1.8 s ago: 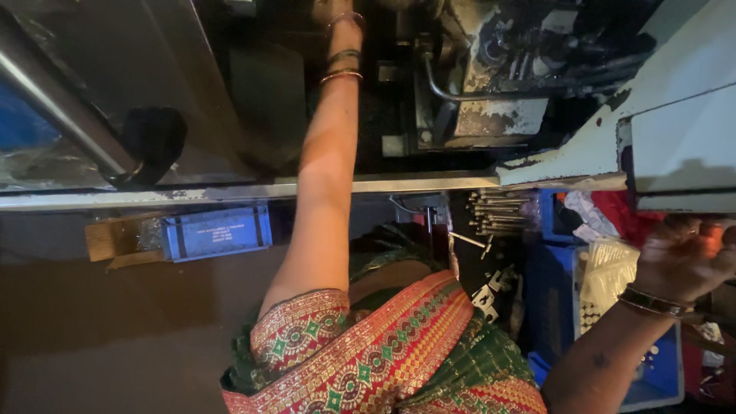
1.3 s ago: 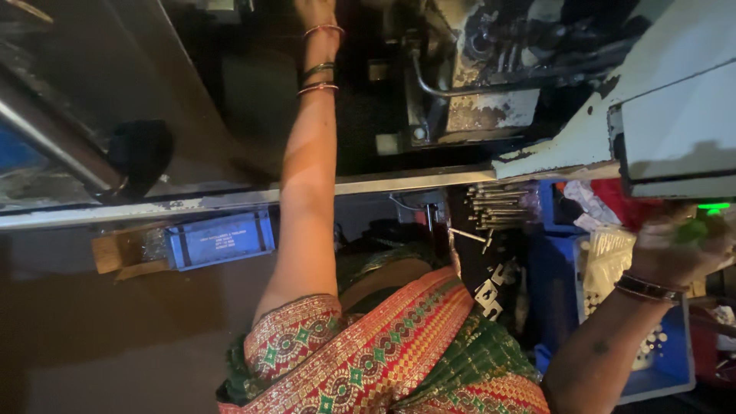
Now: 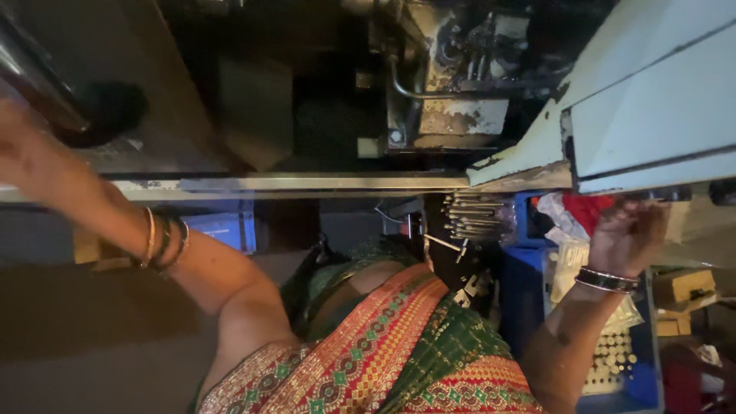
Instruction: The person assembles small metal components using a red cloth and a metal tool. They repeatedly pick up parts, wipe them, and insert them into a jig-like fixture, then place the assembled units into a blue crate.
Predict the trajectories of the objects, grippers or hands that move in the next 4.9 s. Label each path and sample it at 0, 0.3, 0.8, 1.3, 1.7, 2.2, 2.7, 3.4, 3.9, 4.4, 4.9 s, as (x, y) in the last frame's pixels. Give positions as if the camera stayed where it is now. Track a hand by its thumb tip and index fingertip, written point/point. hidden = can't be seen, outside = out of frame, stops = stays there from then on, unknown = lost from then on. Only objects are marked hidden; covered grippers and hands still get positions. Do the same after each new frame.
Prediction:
sliding machine door with blue window: (92, 86) (102, 79) (196, 61) (363, 94) (396, 109) (360, 120) stops
shiny metal rod: (444, 244) (444, 244) (444, 244) (470, 243) (474, 242) (498, 228) (490, 217) (476, 227) (466, 225) (465, 222) (512, 238)
left hand: (7, 108)/outside (53, 25)/(29, 39) (307, 77)/(231, 61) (545, 137)/(531, 85) (565, 176)/(584, 143) (477, 240)/(482, 231) (483, 231)/(487, 225) (451, 220)/(459, 215) (455, 232)/(453, 212) (446, 222)/(451, 203) (465, 244)/(474, 225)
right hand: (664, 211)/(651, 208) (638, 205)/(632, 200) (642, 212)/(639, 195) (475, 241)/(473, 237) (473, 241)/(472, 232) (490, 246)/(486, 241) (484, 240)/(482, 235) (471, 244)/(476, 235) (464, 243)/(472, 237) (465, 238)/(471, 231) (506, 247)/(521, 234)

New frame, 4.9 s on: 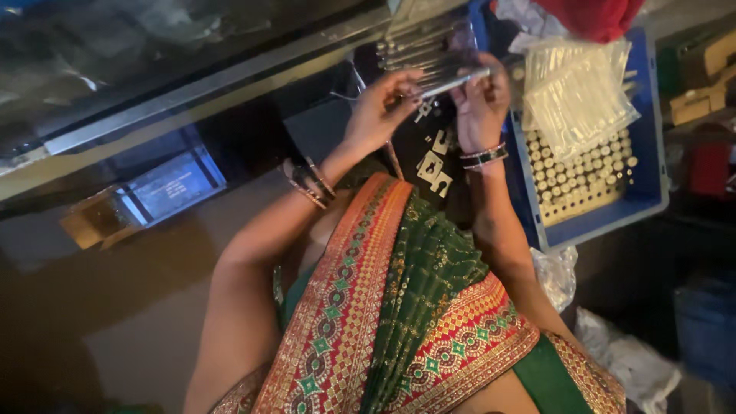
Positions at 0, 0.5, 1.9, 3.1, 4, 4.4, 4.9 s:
shiny metal rod: (451, 84) (449, 148) (453, 147) (432, 110) (464, 131) (419, 162) (418, 157)
notched metal gauge plate: hidden hidden (439, 153) (433, 130) (387, 108) (387, 127) (385, 137)
left hand: (414, 104)/(417, 76) (424, 132)/(423, 111) (422, 139)/(421, 121) (421, 121)/(429, 135) (380, 90)/(386, 110) (390, 104)/(391, 116) (384, 111)/(392, 117)
right hand: (463, 87)/(478, 62) (439, 157)/(447, 151) (440, 158)/(447, 147) (422, 151)/(444, 99) (446, 138)/(452, 133) (427, 167)/(423, 157) (426, 163)/(420, 148)

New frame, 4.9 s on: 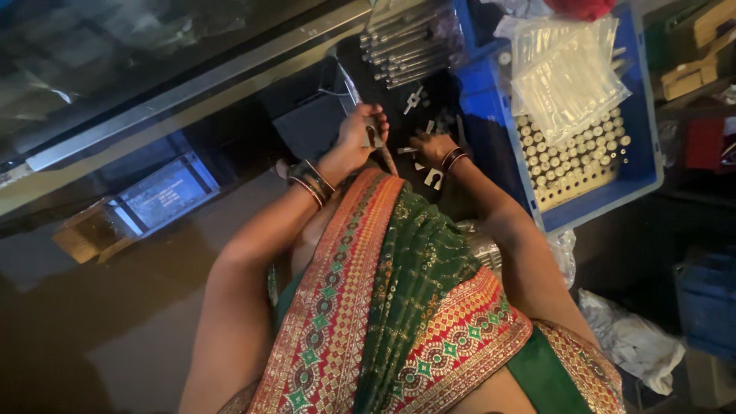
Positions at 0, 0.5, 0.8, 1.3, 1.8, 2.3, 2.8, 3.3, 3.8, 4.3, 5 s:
shiny metal rod: (409, 149) (433, 95) (416, 94) (397, 101) (395, 101) (397, 105) (400, 129) (429, 155) (437, 134) (437, 108) (404, 104)
notched metal gauge plate: (421, 159) (398, 108) (387, 106) (388, 112) (389, 111) (388, 112) (395, 113) (384, 137) (382, 141) hidden hidden
notched metal gauge plate: (434, 178) (434, 178) (434, 178) (434, 178) (434, 178) (434, 178) (434, 178) (434, 178) (435, 164) (401, 110) (401, 135)
left hand: (370, 105)/(378, 111) (381, 103)/(388, 117) (373, 97)/(382, 111) (380, 99)/(387, 112) (380, 101)/(387, 112) (383, 102)/(389, 110) (385, 99)/(394, 116) (376, 104)/(377, 122) (388, 113)/(395, 119) (392, 121)/(393, 117) (392, 110)/(399, 127)
right hand: (418, 156)/(411, 140) (407, 113)/(418, 107) (418, 111)/(414, 87) (413, 111)/(408, 98) (415, 110)/(409, 97) (409, 114)/(408, 102) (408, 127)/(429, 125) (435, 179)/(440, 163) (428, 159)/(440, 152) (406, 119)/(423, 118) (386, 149)/(406, 94)

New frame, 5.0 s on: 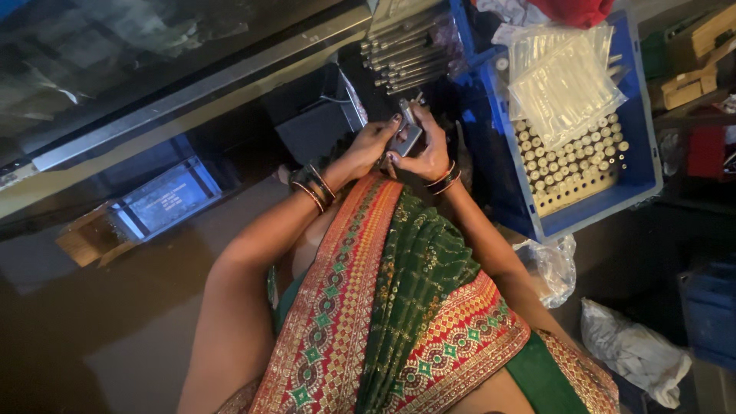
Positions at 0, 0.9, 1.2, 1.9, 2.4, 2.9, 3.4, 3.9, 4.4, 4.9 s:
shiny metal rod: (407, 113) (463, 101) (429, 130) (446, 114) (445, 116) (445, 100) (471, 94) (445, 105) (417, 113) (417, 119)
notched metal gauge plate: (405, 138) (393, 131) (391, 127) hidden hidden hidden hidden hidden (388, 165) (386, 166)
notched metal gauge plate: (432, 143) (432, 143) (434, 140) (417, 134) (408, 130) (404, 125) (404, 129) (410, 134) stops
left hand: (396, 119)/(403, 136) (390, 112)/(393, 130) (384, 111)/(396, 124) (398, 129)/(399, 128) (400, 132)/(401, 139) (395, 130)/(399, 131) (395, 134)/(400, 136) (399, 138)/(403, 134) (403, 131)/(406, 144) (400, 129)/(409, 139)
right hand: (390, 156)/(409, 103) (438, 116)/(452, 117) (429, 137)/(434, 133) (425, 138)/(438, 130) (420, 137)/(435, 123) (458, 118)/(460, 105) (457, 95)/(457, 94) (435, 108)/(427, 111) (396, 146)/(420, 115) (395, 150)/(410, 131)

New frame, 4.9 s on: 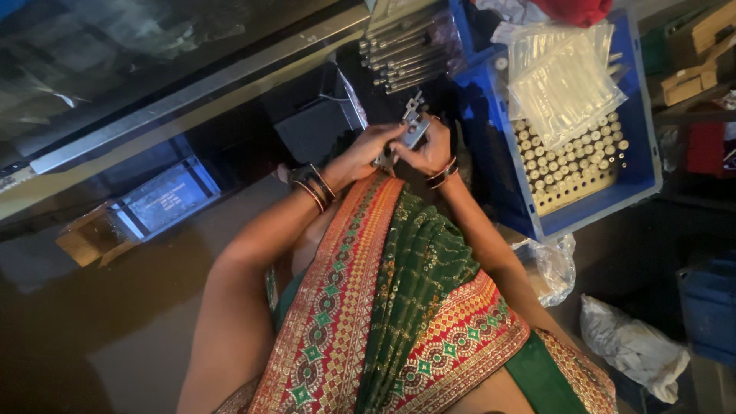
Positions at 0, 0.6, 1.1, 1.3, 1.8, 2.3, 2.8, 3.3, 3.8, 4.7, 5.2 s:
shiny metal rod: (416, 114) (452, 120) (444, 151) (446, 149) (558, 158) (638, 192) (634, 191) (649, 155) hidden hidden hidden
notched metal gauge plate: (413, 131) (393, 132) (417, 143) (425, 146) hidden hidden hidden hidden hidden hidden hidden
small cross-shaped metal gauge: (416, 107) (416, 107) (416, 107) (416, 107) (416, 107) (416, 107) (416, 107) (416, 107) (433, 112) (428, 118) (428, 118)
shiny metal rod: hidden hidden hidden hidden hidden hidden hidden hidden hidden (443, 85) (415, 103)
left hand: (400, 125)/(409, 134) (388, 117)/(390, 135) (431, 144)/(429, 150) (426, 145)/(422, 136) (510, 164)/(538, 149) (532, 223)/(590, 193) (520, 217)/(558, 186) (513, 212)/(547, 184) (414, 162)/(424, 131) (395, 157)/(398, 122) (402, 143)/(388, 132)
right hand: (395, 147)/(409, 127) (434, 119)/(442, 137) (427, 156)/(428, 157) (434, 158)/(438, 156) (570, 166)/(582, 163) (656, 197)/(662, 194) (649, 196)/(649, 199) (638, 182)/(650, 177) (438, 125)/(432, 111) (457, 66)/(452, 74) (434, 93)/(432, 85)

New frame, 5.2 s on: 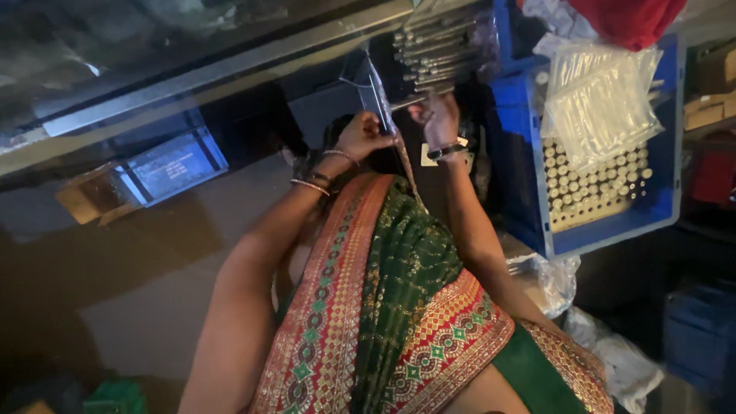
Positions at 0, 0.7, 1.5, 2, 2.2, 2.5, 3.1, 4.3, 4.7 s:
shiny metal rod: (409, 102) (406, 142) (420, 101) hidden hidden hidden hidden hidden hidden
dark T-shaped metal tool: hidden hidden hidden hidden hidden (422, 121) (419, 146) (420, 147) hidden
red cloth: (627, 22) (627, 22) (627, 22) (627, 22) (627, 22) (627, 22) hidden (557, 56) (401, 104)
left hand: (391, 142)/(379, 128) (387, 141)/(378, 137) (384, 119)/(387, 141) (392, 123)/(394, 137) (392, 122)/(395, 136) (389, 117)/(393, 130) (400, 119)/(407, 133) (394, 100)/(409, 102) (396, 92)/(427, 97)
right hand: (430, 95)/(429, 87) (431, 152)/(429, 146) (418, 115)/(420, 117) (427, 114)/(427, 119) (418, 121)/(418, 123) (438, 137)/(436, 125) (447, 154)/(453, 138) (535, 57)/(538, 34) (414, 105)/(414, 91)

